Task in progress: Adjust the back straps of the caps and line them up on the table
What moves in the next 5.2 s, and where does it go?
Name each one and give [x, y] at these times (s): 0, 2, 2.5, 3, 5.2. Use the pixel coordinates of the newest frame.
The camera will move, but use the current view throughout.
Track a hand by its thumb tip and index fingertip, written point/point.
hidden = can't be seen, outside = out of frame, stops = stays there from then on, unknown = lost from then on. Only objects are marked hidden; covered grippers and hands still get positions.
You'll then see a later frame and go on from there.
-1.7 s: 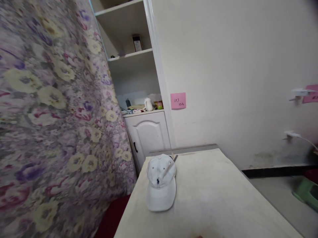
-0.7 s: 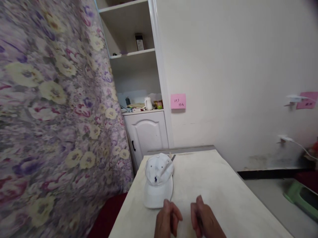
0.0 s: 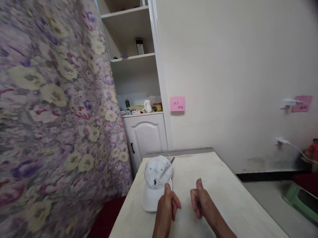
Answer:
light blue baseball cap with polo logo: [158, 179] [168, 165] [213, 206] [216, 210] [212, 202]
left hand: [166, 183]/[179, 207] [170, 183]/[167, 176] unknown

